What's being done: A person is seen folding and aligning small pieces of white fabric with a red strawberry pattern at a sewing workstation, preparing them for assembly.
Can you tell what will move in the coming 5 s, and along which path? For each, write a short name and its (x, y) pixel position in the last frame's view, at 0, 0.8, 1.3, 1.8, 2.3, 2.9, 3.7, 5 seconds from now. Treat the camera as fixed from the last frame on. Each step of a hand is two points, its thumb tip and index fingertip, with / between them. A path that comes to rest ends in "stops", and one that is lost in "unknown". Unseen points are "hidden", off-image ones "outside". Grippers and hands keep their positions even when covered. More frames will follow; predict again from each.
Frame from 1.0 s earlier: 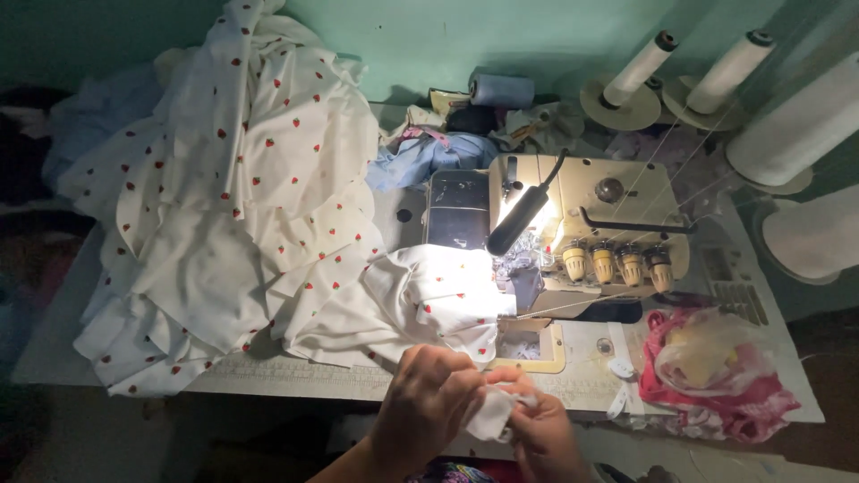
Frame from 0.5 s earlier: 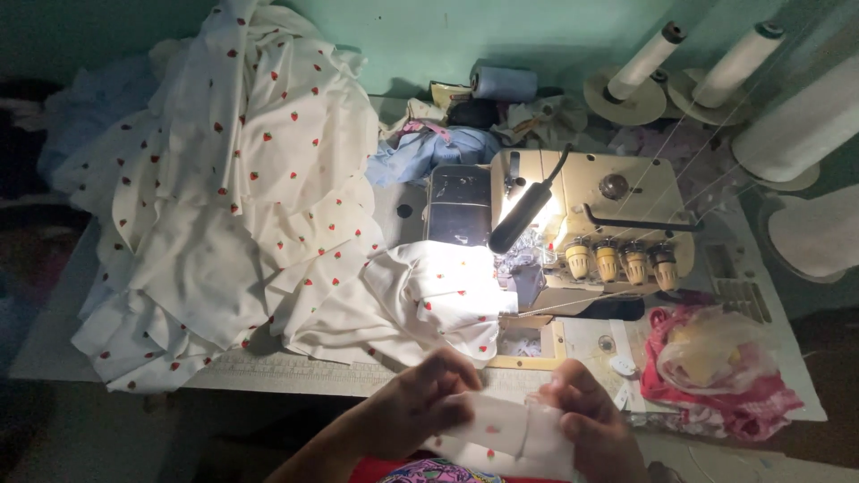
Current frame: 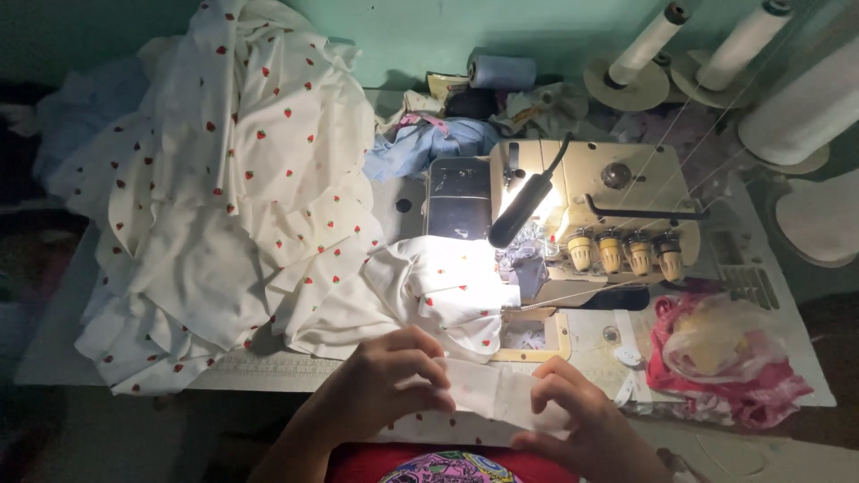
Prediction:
narrow white strawberry-print fabric band: (491, 392) (501, 346) (478, 333) (486, 323) (504, 315) (499, 300) (470, 277) (514, 337)
white strawberry-print garment piece: (403, 298) (403, 298) (403, 298) (459, 295) (475, 270) (461, 261) (396, 307) (406, 297)
left hand: (451, 409)/(441, 394) (476, 309)/(470, 307) (492, 275)/(486, 268) (498, 272)/(497, 269) (492, 242)/(493, 235) (496, 215)/(494, 211) (439, 274)/(430, 263) (398, 242)/(403, 234)
right hand: (517, 444)/(537, 418) (544, 369)/(543, 359) (491, 355)/(493, 341) (498, 349)/(501, 341) (528, 342)/(555, 333) (523, 315)/(543, 309) (488, 327)/(493, 327) (535, 419)/(532, 404)

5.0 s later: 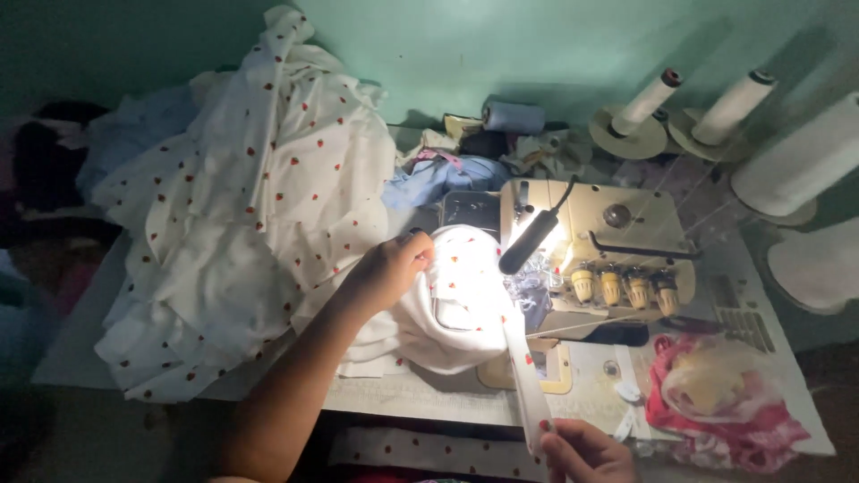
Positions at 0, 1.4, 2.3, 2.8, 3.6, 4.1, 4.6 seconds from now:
narrow white strawberry-print fabric band: (523, 362) (476, 361) (513, 369) (510, 345) (491, 361) (505, 362) (507, 348)
white strawberry-print garment piece: (436, 311) (439, 325) (443, 386) (450, 369) (440, 372) (449, 349) (456, 327)
left hand: (419, 266)/(423, 259) (439, 422)/(437, 419) (496, 354)/(479, 347) (494, 331)/(473, 322) (428, 455)/(442, 344) (428, 397)/(429, 341) (492, 391)/(473, 395)
right hand: (542, 443)/(540, 429) (499, 368)/(482, 342) (500, 447)/(520, 441) (502, 409)/(515, 401) (467, 436)/(466, 431) (489, 438)/(499, 447) (502, 409)/(506, 385)

